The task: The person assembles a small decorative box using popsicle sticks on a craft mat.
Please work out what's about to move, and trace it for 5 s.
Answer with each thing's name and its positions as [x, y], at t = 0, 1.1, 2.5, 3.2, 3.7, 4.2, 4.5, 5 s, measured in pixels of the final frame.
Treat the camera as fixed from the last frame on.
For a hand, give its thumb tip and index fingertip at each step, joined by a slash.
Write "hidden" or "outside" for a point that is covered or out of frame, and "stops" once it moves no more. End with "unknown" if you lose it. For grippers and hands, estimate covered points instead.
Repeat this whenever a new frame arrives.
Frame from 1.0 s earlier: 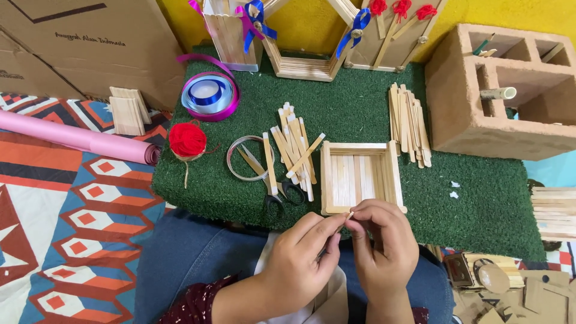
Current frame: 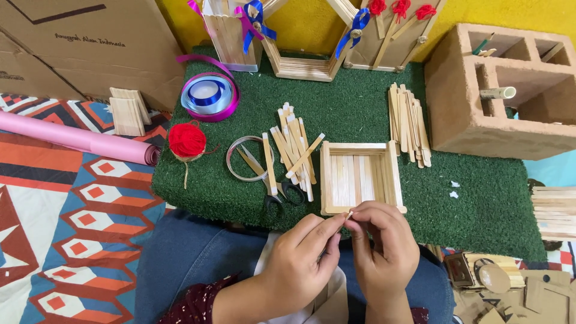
wooden popsicle stick with taped ends: [347, 218] [348, 216] [347, 216] [350, 221] [354, 224] [323, 218] [308, 200] [309, 200]
left hand: [335, 240]/[344, 211] [335, 239]/[346, 211] [331, 238]/[343, 209] [336, 241]/[347, 214] [337, 251]/[351, 218] [325, 219]/[321, 194] [303, 197]/[297, 177] [305, 196]/[298, 179]
right hand: [347, 223]/[354, 216] [348, 222]/[352, 219] [348, 224]/[350, 219] [355, 223]/[359, 216] [352, 226]/[359, 224] [451, 202]/[452, 196] [467, 206]/[468, 200] [466, 198]/[473, 199]

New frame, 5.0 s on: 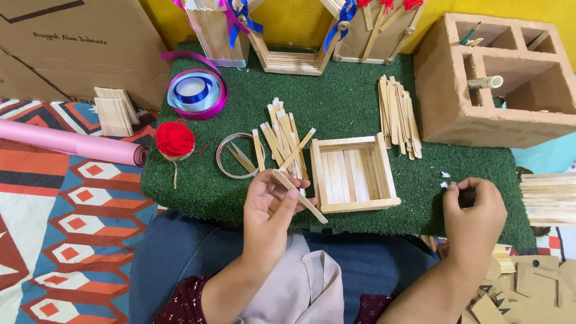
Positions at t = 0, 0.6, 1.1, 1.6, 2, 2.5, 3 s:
wooden popsicle stick with taped ends: [300, 196] [292, 191] [293, 192] [288, 190] [294, 189] [291, 197] [298, 206]
left hand: [295, 193]/[288, 175] [284, 186]/[272, 168] [288, 189]/[273, 167] [284, 190]/[268, 170] [321, 213]/[322, 206] [315, 212]/[314, 205] [317, 215]/[315, 212]
right hand: [456, 189]/[462, 190] [463, 185]/[468, 189] [464, 188]/[479, 168] [323, 225]/[319, 210] [328, 225]/[330, 214] [321, 221]/[326, 212] [325, 217]/[326, 210]

